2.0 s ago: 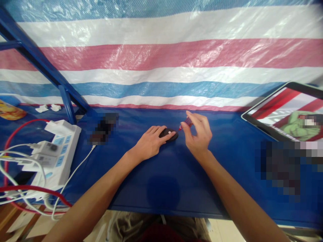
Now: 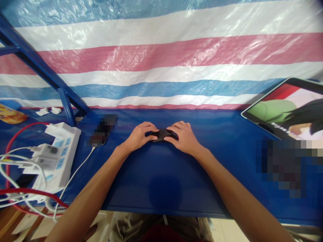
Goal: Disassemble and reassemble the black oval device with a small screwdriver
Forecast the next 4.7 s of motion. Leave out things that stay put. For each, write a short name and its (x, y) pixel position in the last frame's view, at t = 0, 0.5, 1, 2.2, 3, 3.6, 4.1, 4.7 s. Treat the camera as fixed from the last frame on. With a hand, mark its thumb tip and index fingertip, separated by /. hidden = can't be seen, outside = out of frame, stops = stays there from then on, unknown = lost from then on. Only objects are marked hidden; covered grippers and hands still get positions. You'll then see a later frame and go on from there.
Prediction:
small red screwdriver: hidden hidden hidden (178, 132) (179, 126) stops
left hand: (159, 137)/(159, 133) (155, 131)/(159, 131) (161, 144)/(160, 132) (162, 141)/(166, 129) (164, 142)/(167, 130) stops
right hand: (165, 138)/(167, 131) (164, 138)/(167, 131) (165, 137)/(167, 132) (175, 127)/(176, 121) (181, 126)/(181, 112) (182, 126)/(182, 112) (184, 126)/(184, 112) (182, 123)/(179, 113)

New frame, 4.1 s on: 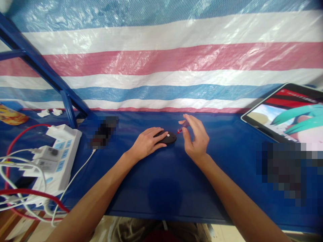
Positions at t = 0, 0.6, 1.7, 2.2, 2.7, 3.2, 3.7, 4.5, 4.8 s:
small red screwdriver: (181, 129) (180, 130) (179, 132) (179, 133) (180, 132) (184, 128) (181, 139) hidden hidden
right hand: (185, 129)/(185, 115) (184, 126)/(180, 116) (183, 129)/(182, 119) (182, 130)/(182, 119) (184, 128)/(184, 116) (190, 127)/(192, 112) (179, 130)/(179, 127) (164, 147)/(164, 133) (165, 143)/(165, 132)

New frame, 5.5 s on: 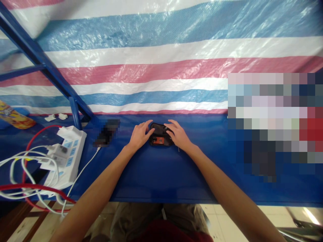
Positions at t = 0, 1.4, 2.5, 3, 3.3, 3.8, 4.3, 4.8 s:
small green and orange circuit board: (159, 141) (162, 127) (162, 128) (161, 128) (161, 130) (161, 134) (160, 138) (161, 138)
left hand: (153, 128)/(152, 121) (156, 131)/(159, 122) (158, 132)/(159, 124) (159, 132)/(159, 125) (160, 134)/(159, 126) (159, 138)/(160, 131) (158, 139)/(158, 134) (159, 138)/(158, 135)
right hand: (169, 130)/(163, 125) (166, 130)/(165, 122) (164, 132)/(164, 124) (164, 133)/(163, 124) (166, 130)/(164, 130) (169, 126)/(168, 133) stops

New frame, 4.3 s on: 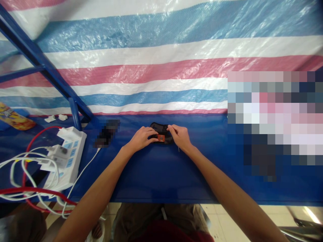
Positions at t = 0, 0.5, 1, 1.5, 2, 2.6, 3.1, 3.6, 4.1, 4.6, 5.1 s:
black mouse top cover: (159, 128) (160, 127) (162, 128) (162, 134) (162, 137) (162, 136) (163, 136) (161, 135) hidden hidden hidden
left hand: (158, 139)/(158, 134) (159, 139)/(158, 135) (157, 134)/(156, 119) (160, 145)/(159, 123) (158, 144)/(160, 125) (159, 144)/(160, 127) (158, 143)/(160, 127) (158, 142)/(159, 127) (161, 142)/(162, 128) stops
right hand: (169, 126)/(167, 131) (170, 132)/(167, 131) (171, 123)/(171, 127) (164, 139)/(162, 127) (164, 142)/(159, 132) (163, 142)/(157, 133) (164, 142)/(158, 132) (166, 142)/(159, 130) (165, 132)/(161, 130) (175, 133)/(174, 134) (176, 140)/(175, 140)

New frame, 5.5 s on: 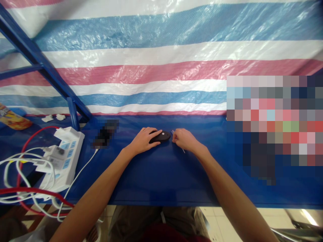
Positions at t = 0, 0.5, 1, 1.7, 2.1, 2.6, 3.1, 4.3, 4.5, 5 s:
small red screwdriver: (180, 145) (180, 145) (180, 145) (177, 126) (174, 129) stops
right hand: (175, 139)/(174, 141) (169, 134)/(167, 135) (170, 132)/(168, 132) (181, 123)/(181, 114) (176, 126)/(175, 117) stops

